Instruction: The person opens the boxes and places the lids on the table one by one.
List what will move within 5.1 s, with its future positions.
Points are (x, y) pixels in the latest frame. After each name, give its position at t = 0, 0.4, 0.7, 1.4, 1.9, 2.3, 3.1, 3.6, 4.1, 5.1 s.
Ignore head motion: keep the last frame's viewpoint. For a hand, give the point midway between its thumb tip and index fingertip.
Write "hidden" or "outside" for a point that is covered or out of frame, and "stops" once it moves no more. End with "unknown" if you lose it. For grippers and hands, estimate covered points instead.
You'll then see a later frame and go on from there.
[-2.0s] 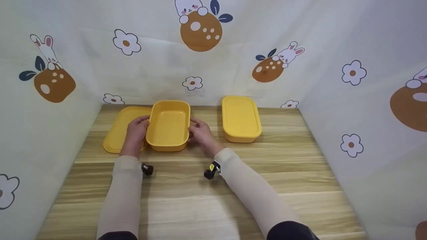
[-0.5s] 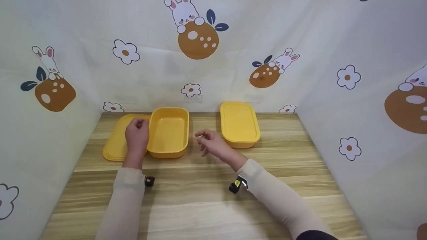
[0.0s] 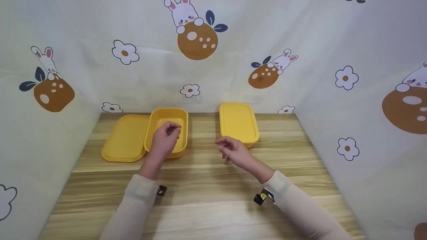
left hand: (178, 130) (199, 145) (206, 155) (208, 155) (212, 144) (213, 133) (218, 125) stops
right hand: (214, 148) (224, 154) (227, 157) (229, 155) (243, 129) (248, 115) stops

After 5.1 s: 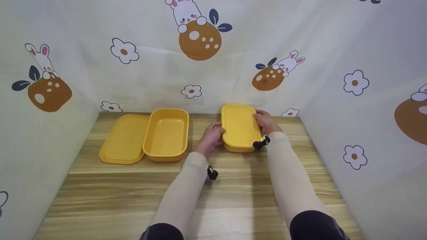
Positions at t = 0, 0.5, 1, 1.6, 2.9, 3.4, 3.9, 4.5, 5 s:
yellow rectangular plastic box: (241, 133) (241, 133) (241, 133) (242, 131) (239, 138) (237, 143) (232, 152) (229, 159) (225, 161)
yellow plastic box lid: (241, 125) (241, 125) (241, 125) (242, 122) (239, 129) (236, 134) (232, 143) (228, 151) (225, 154)
left hand: (222, 129) (222, 129) (222, 129) (222, 125) (219, 133) (215, 138) (209, 147) (205, 155) (202, 158)
right hand: (252, 115) (252, 116) (252, 117) (251, 113) (251, 119) (249, 124) (245, 132) (242, 139) (239, 140)

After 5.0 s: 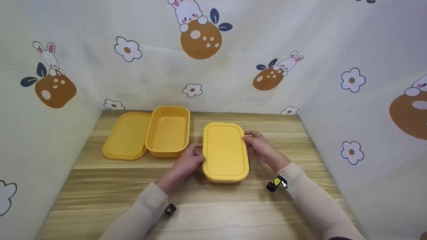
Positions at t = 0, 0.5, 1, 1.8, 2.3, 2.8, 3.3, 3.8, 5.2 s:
left hand: (202, 155) (201, 157) (199, 159) (199, 160) (195, 162) (202, 173) (205, 171) (206, 172) (209, 171)
right hand: (239, 138) (238, 140) (236, 141) (236, 143) (236, 143) (236, 144) (237, 144) (237, 145) (215, 184)

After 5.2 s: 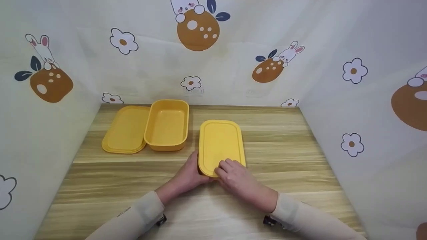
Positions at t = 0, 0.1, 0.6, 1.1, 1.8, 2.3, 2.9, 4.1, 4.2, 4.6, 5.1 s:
right hand: (214, 177) (214, 177) (214, 177) (213, 176) (213, 177) (213, 177) (213, 177) (217, 169) (217, 168) (217, 166) (219, 162)

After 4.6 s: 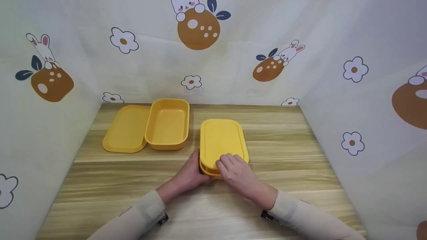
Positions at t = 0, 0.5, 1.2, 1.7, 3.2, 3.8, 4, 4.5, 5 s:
yellow plastic box lid: (223, 143) (224, 141) (224, 139) (224, 137) (261, 118) (273, 121) (276, 122) (282, 127) (286, 127)
right hand: (218, 165) (220, 161) (221, 159) (223, 156) (280, 130) (291, 137) (292, 140) (294, 149) (296, 146)

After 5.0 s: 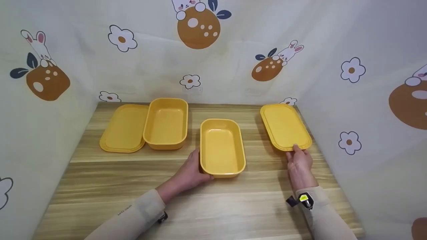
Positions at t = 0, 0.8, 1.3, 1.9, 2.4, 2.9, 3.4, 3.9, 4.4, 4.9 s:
left hand: (205, 164) (205, 164) (205, 164) (206, 164) (206, 165) (205, 164) (194, 158) (197, 146) stops
right hand: (294, 145) (291, 143) (292, 141) (292, 141) (292, 146) (287, 146) (255, 148) (241, 142) (238, 141) (238, 142)

